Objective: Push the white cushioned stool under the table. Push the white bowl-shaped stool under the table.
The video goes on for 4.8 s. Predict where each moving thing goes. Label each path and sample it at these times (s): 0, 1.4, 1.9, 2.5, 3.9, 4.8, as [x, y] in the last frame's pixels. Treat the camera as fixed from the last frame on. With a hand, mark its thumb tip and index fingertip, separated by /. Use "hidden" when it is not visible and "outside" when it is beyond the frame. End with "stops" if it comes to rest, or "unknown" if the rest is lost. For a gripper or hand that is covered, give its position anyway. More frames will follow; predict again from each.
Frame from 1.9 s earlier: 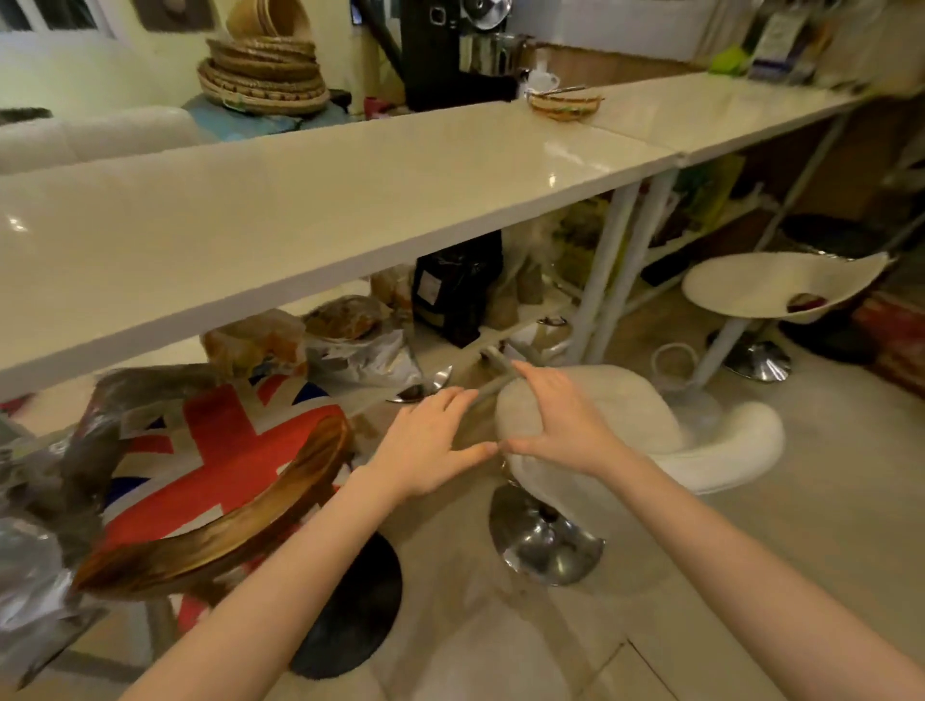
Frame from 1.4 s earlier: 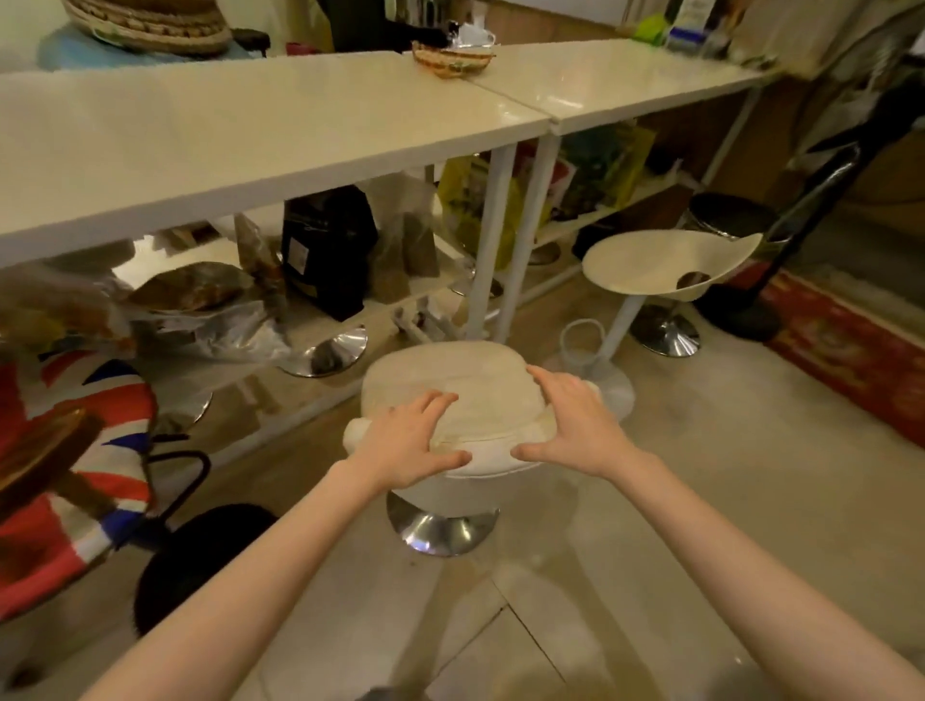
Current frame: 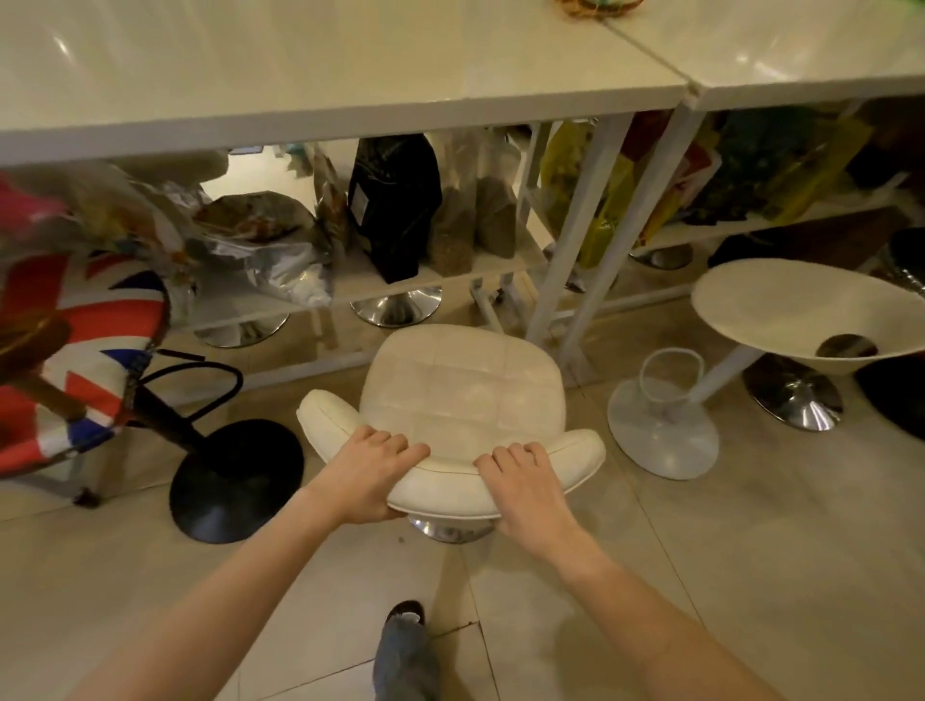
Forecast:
white cushioned stool: [460, 416] [454, 351] [471, 351] [467, 350] [532, 333] [532, 333]
left hand: [412, 516]/[422, 459] [439, 420]/[438, 376] [498, 426]/[488, 376] [495, 418]/[485, 368] outside outside
right hand: [515, 541]/[490, 487] [514, 423]/[498, 378] [575, 404]/[542, 365] [566, 399]/[538, 362] outside outside

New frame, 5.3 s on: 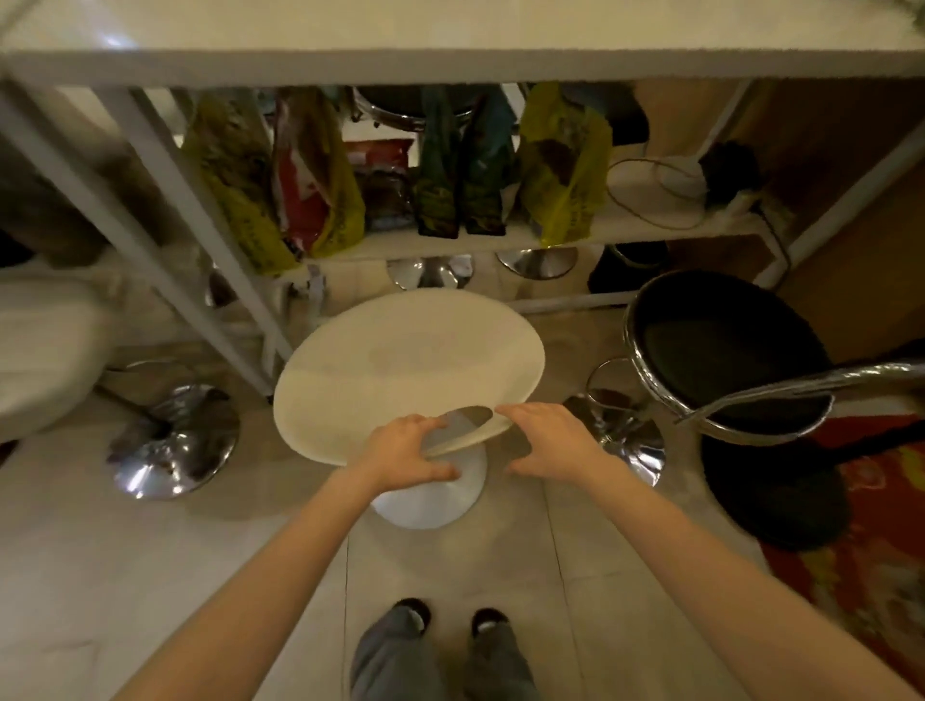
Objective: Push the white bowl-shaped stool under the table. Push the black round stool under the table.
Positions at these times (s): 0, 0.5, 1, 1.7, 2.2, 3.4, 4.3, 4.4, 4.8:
white bowl-shaped stool: [409, 373] [410, 375] [409, 373] [393, 333] [388, 313] [389, 310] [393, 296] stops
left hand: [464, 471]/[448, 421] [434, 457]/[438, 446] [420, 442]/[442, 430] [394, 378]/[417, 371] [390, 349]/[408, 347] [342, 351]/[350, 358] [526, 330]/[529, 255] [582, 337]/[583, 254] [880, 410]/[893, 291]
right hand: [503, 461]/[494, 399] [486, 434]/[488, 426] [521, 465]/[511, 440] [482, 398]/[473, 375] [475, 373]/[464, 350] [408, 341]/[405, 346] [542, 316]/[560, 258] [598, 320]/[622, 262] [881, 385]/outside

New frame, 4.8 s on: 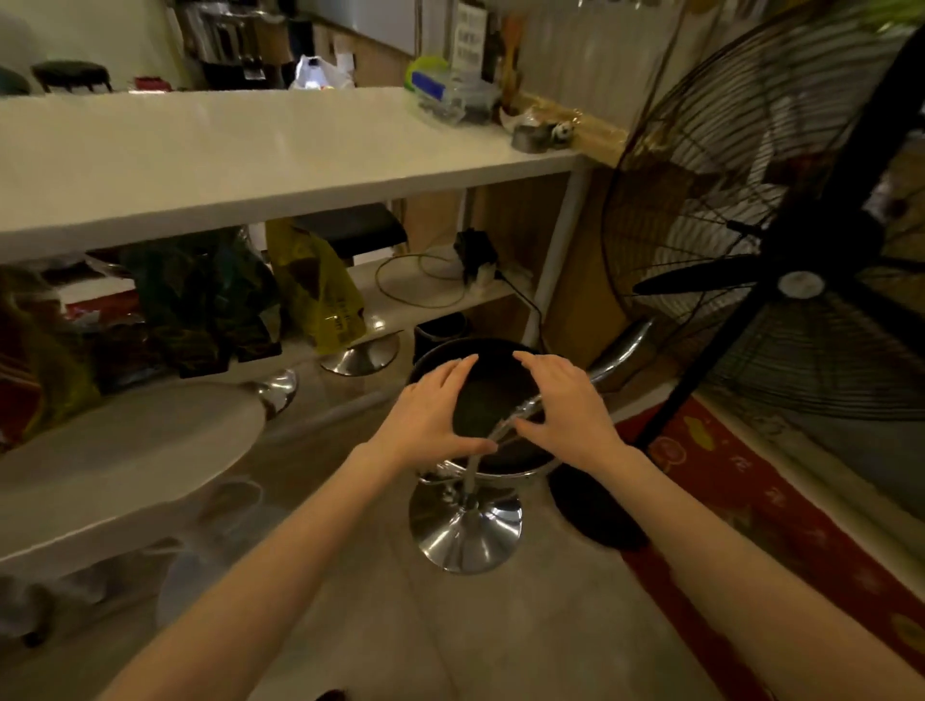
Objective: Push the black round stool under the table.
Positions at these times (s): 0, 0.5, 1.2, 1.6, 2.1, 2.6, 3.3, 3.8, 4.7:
black round stool with chrome backrest: [487, 405] [487, 405] [485, 409] [483, 409] [481, 410] [462, 391] [429, 358] stops
left hand: [498, 445]/[479, 348] [615, 404]/[596, 323] [616, 395]/[588, 351] [584, 390]/[572, 366] [568, 384]/[561, 376] [529, 357]/[526, 353] [467, 313]/[465, 311] [449, 309]/[452, 306] [455, 308]/[454, 301]
right hand: [507, 420]/[516, 350] [624, 394]/[623, 321] [613, 369]/[590, 339] [613, 362]/[605, 353] [623, 381]/[616, 362] [583, 360]/[576, 340] [524, 322]/[516, 302] [511, 323]/[505, 304] [507, 313]/[502, 296]

